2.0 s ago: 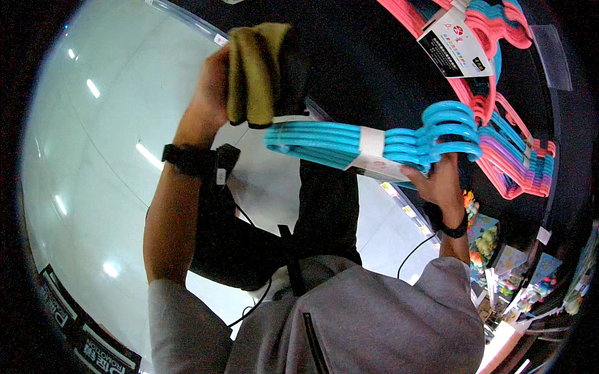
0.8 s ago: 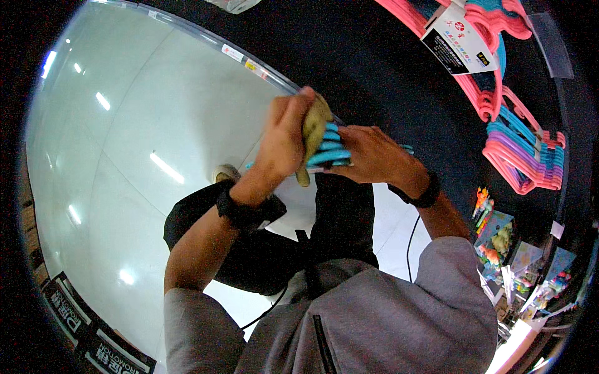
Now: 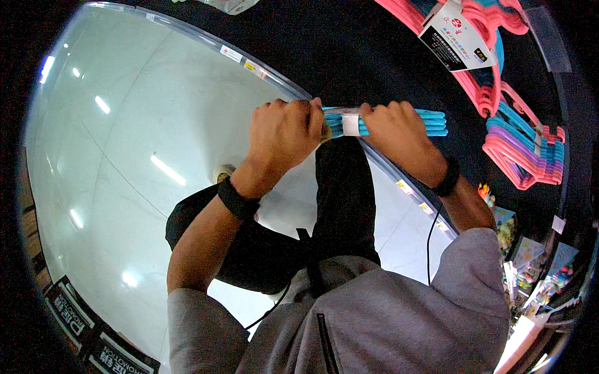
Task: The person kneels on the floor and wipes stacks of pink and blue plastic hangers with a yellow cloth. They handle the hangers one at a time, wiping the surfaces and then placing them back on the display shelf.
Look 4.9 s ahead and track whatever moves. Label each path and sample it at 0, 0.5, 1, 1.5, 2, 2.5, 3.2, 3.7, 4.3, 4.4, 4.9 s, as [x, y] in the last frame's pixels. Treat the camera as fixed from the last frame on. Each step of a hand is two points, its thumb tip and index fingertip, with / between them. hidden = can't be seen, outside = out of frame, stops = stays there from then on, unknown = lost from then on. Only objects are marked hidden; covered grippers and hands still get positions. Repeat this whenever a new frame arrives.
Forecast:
bundle of blue plastic hangers: [348, 123] [350, 146] [349, 144] [323, 146] [390, 61] [405, 53] [388, 51] [363, 56] [376, 51] [373, 55] [374, 58]
yellow cloth with dark backing: [324, 131] [277, 104] [310, 129] [238, 81] [259, 139] [258, 172] [326, 124] [310, 123] [311, 134] [313, 136] [323, 137]
left hand: [322, 108]/[305, 124] [262, 66]/[284, 62] [312, 100]/[305, 119] [204, 66]/[230, 52] [225, 106]/[254, 105] [229, 137]/[255, 139] [305, 82]/[331, 91] [296, 82]/[321, 92] [299, 93]/[321, 104] [297, 95]/[320, 106] [305, 97]/[327, 109]
right hand: [366, 127]/[367, 115] [356, 160]/[373, 138] [359, 158]/[370, 139] [346, 167]/[359, 148] [397, 77]/[408, 76] [422, 63]/[435, 65] [418, 52]/[408, 50] [334, 87]/[341, 74] [386, 39]/[394, 39] [379, 44]/[388, 37] [339, 87]/[341, 77]

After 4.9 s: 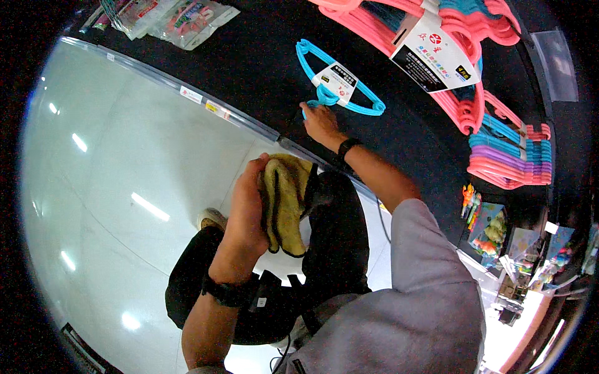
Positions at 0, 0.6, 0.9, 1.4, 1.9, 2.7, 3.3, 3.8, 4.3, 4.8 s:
bundle of blue plastic hangers: [335, 82] [349, 67] [334, 70] [347, 69] stops
yellow cloth with dark backing: [286, 200] [287, 207] [268, 209] [289, 157] [312, 154] [303, 141] [304, 170] [296, 175] [287, 167] [294, 160]
left hand: [261, 158]/[287, 167] [256, 167]/[285, 173] [246, 162]/[279, 169] [253, 137]/[279, 129] [307, 153]/[298, 134] [314, 179]/[310, 127] [279, 173]/[287, 143] [253, 175]/[257, 163] [226, 163]/[235, 152] [233, 166]/[237, 138]
right hand: [302, 120]/[302, 109] [367, 44]/[375, 31] [351, 54]/[360, 38] [316, 148]/[318, 130] [325, 150]/[322, 136] [321, 138]/[314, 128] [330, 149]/[327, 136] [327, 178]/[331, 165] [343, 163]/[349, 160] [345, 162]/[349, 141]

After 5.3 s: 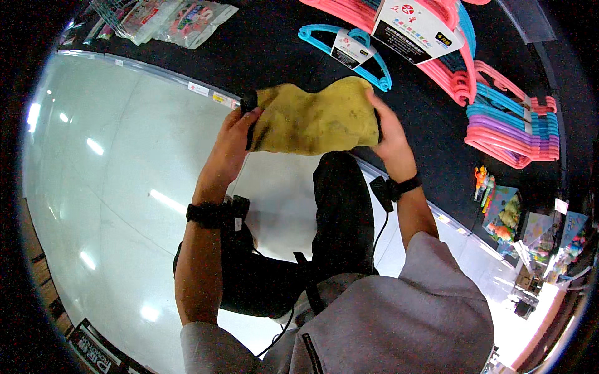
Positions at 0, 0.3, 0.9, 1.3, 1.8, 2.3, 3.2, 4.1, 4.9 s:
yellow cloth with dark backing: [314, 119] [326, 117] [351, 115] [323, 123] [340, 121] [300, 121] [302, 141] [305, 132] [248, 111]
bundle of pink plastic hangers: [413, 27] [413, 27] [413, 27] [413, 27] [413, 27] [413, 27] [413, 27] [411, 38] [397, 112]
left hand: [260, 108]/[270, 109] [277, 117]/[278, 118] [284, 100]/[287, 104] [334, 129]/[330, 119] [271, 116]/[284, 113] [270, 100]/[315, 84] [280, 125]/[308, 112] [286, 106]/[317, 106] [209, 102]/[241, 84]
right hand: [363, 92]/[351, 95] [378, 93]/[365, 94] [410, 88]/[396, 86] [349, 108]/[335, 113] [370, 89]/[350, 92] [291, 163]/[270, 134] [384, 100]/[404, 82] [443, 15]/[458, 17] [426, 117]/[443, 104]

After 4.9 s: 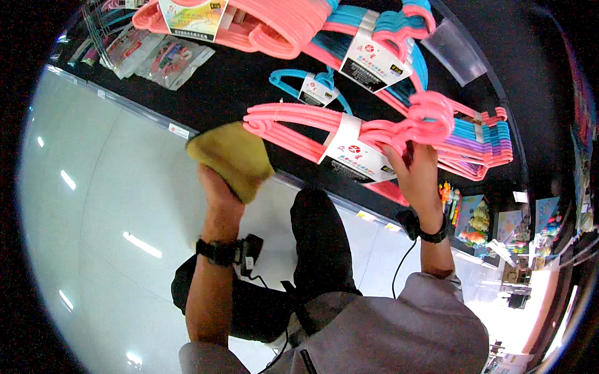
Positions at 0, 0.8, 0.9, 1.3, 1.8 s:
yellow cloth with dark backing: [232, 157] [302, 176] [299, 177] [294, 175] [293, 175]
bundle of pink plastic hangers: [358, 150] [334, 175] [330, 176] [324, 179] [324, 180]
left hand: [198, 149]/[225, 132] [304, 164]/[290, 165] [302, 162]/[289, 163] [303, 163]/[291, 158] [297, 162]/[289, 158]
right hand: [381, 151]/[394, 138] [339, 162]/[340, 152] [338, 162]/[339, 153] [338, 157]/[336, 157] [337, 159]/[343, 145]

